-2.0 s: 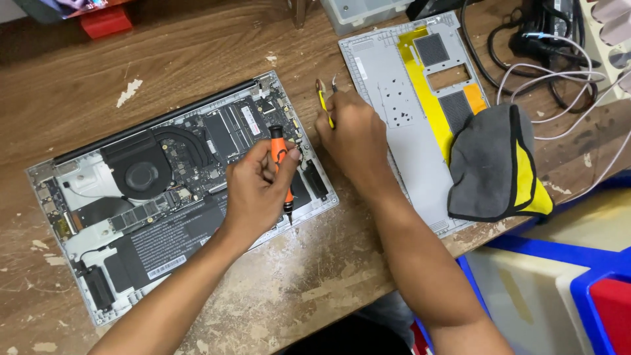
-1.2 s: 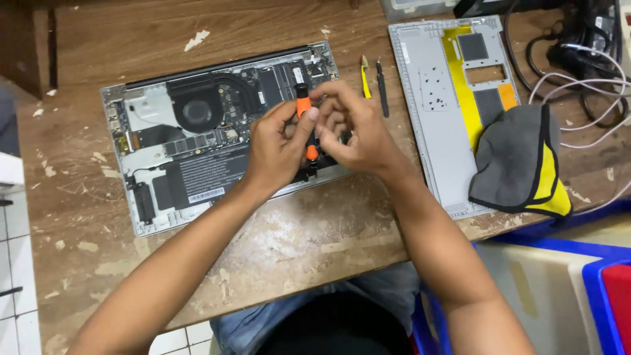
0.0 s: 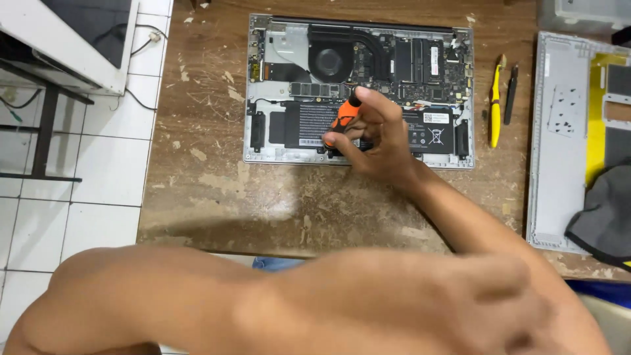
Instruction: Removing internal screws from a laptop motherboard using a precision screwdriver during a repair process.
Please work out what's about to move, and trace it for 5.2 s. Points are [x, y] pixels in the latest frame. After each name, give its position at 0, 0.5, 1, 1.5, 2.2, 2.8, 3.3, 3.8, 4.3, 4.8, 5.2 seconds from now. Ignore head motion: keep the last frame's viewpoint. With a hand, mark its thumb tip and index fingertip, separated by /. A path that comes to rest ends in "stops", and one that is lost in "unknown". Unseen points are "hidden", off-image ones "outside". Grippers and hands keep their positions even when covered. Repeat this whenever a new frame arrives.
orange and black precision screwdriver: [342, 118] [339, 119] [334, 121] [333, 119] [329, 125] [330, 123] [336, 128] [339, 117] stops
left hand: [488, 341]/[471, 332] [324, 97]/[339, 84] [313, 94]/[326, 83] [330, 115]/[333, 85] [341, 124]/[340, 107] [331, 130]/[344, 102] [340, 132]/[353, 113] [354, 120]/[352, 102] [335, 116]/[349, 99] [336, 117]/[350, 99] [342, 124]/[350, 101]
right hand: [329, 134]/[361, 95] [327, 138]/[352, 93] [327, 139]/[349, 98] [318, 142]/[338, 113] [326, 152]/[337, 101] [331, 142]/[319, 128] [338, 141]/[328, 133] [327, 144]/[328, 122] [331, 150]/[320, 125] [334, 143]/[321, 122] [335, 140]/[324, 129]

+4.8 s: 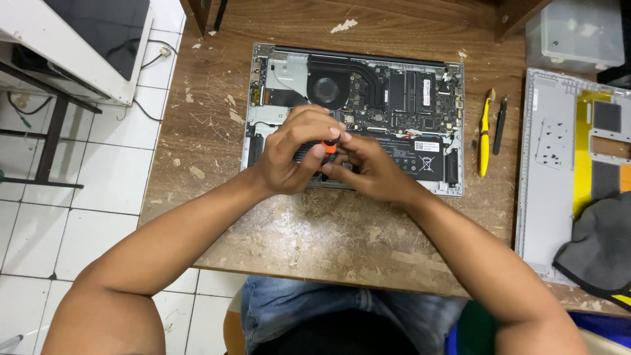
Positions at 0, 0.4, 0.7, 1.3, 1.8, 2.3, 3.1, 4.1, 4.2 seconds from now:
left hand: [325, 150]/[340, 134] [331, 157]/[340, 135] [338, 153]/[339, 137] [322, 147]/[337, 146] [344, 159]/[342, 144] [339, 160]/[344, 143] [326, 158]/[336, 138] [327, 158]/[339, 141] [332, 157]/[339, 140]

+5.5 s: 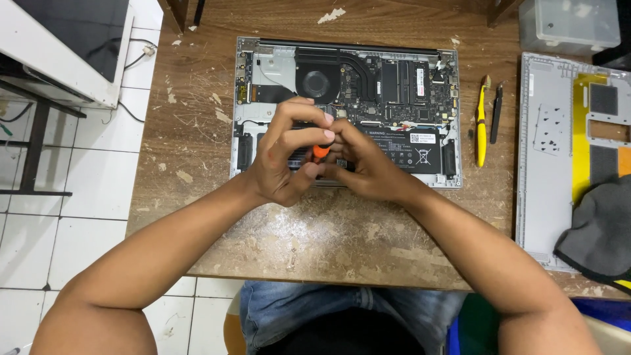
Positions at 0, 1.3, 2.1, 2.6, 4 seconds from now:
left hand: [317, 172]/[333, 138] [337, 173]/[333, 141] [340, 158]/[332, 139] [338, 155]/[333, 140] [319, 156]/[334, 142]
right hand: [315, 169]/[314, 142] [319, 171]/[310, 134] [319, 168]/[315, 139] [311, 170]/[309, 150] [309, 176]/[306, 160]

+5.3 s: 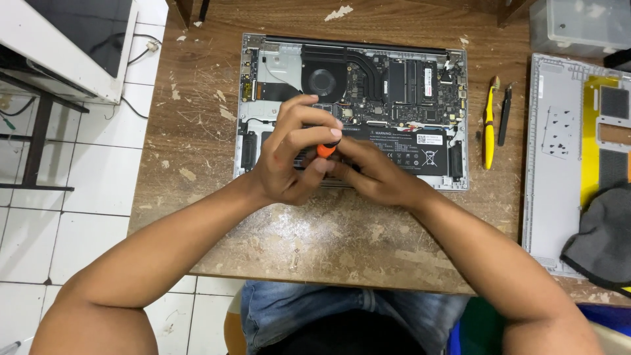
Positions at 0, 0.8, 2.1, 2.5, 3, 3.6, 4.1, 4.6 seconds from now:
left hand: [331, 163]/[341, 137] [343, 156]/[341, 132] [332, 169]/[343, 132] [331, 167]/[343, 130] [329, 163]/[339, 123] [316, 144]/[341, 136] [326, 151]/[336, 134] [318, 153]/[337, 135]
right hand: [325, 164]/[306, 151] [326, 166]/[312, 140] [328, 164]/[314, 138] [326, 165]/[315, 133] [326, 160]/[316, 146] [327, 166]/[317, 157] [330, 161]/[318, 156] [324, 168]/[314, 149]

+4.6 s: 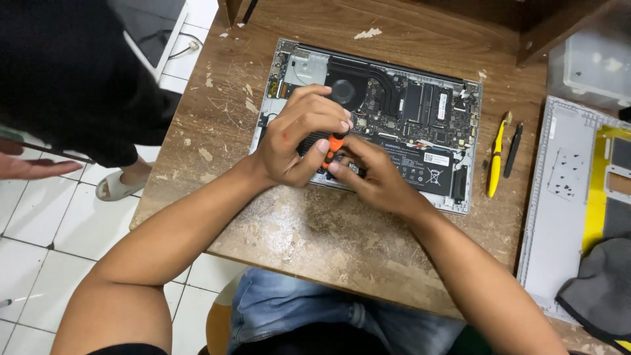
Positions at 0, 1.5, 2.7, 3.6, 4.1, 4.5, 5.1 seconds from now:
right hand: [330, 166]/[323, 148] [332, 162]/[328, 156] [337, 162]/[327, 146] [330, 170]/[326, 139] [329, 169]/[326, 135] [332, 167]/[328, 154] [331, 159]/[325, 157]

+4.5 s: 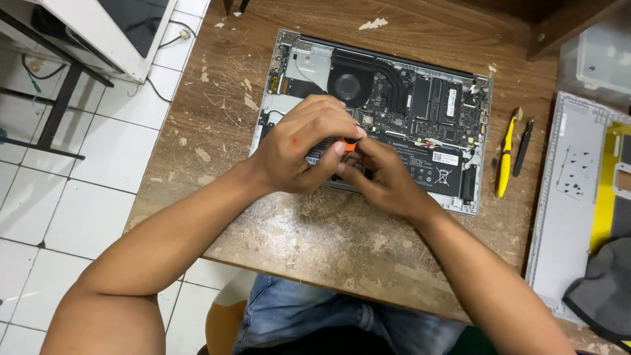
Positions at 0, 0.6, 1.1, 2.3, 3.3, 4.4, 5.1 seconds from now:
left hand: [342, 144]/[362, 133] [347, 142]/[360, 127] [350, 149]/[361, 133] [353, 159]/[354, 143] [359, 157]/[356, 146] [350, 158]/[362, 149] [351, 157]/[364, 147]
right hand: [338, 169]/[335, 156] [339, 162]/[333, 160] [339, 163]/[333, 162] [325, 176]/[327, 160] [332, 177]/[335, 166] [324, 179]/[331, 162] [324, 181]/[330, 163]

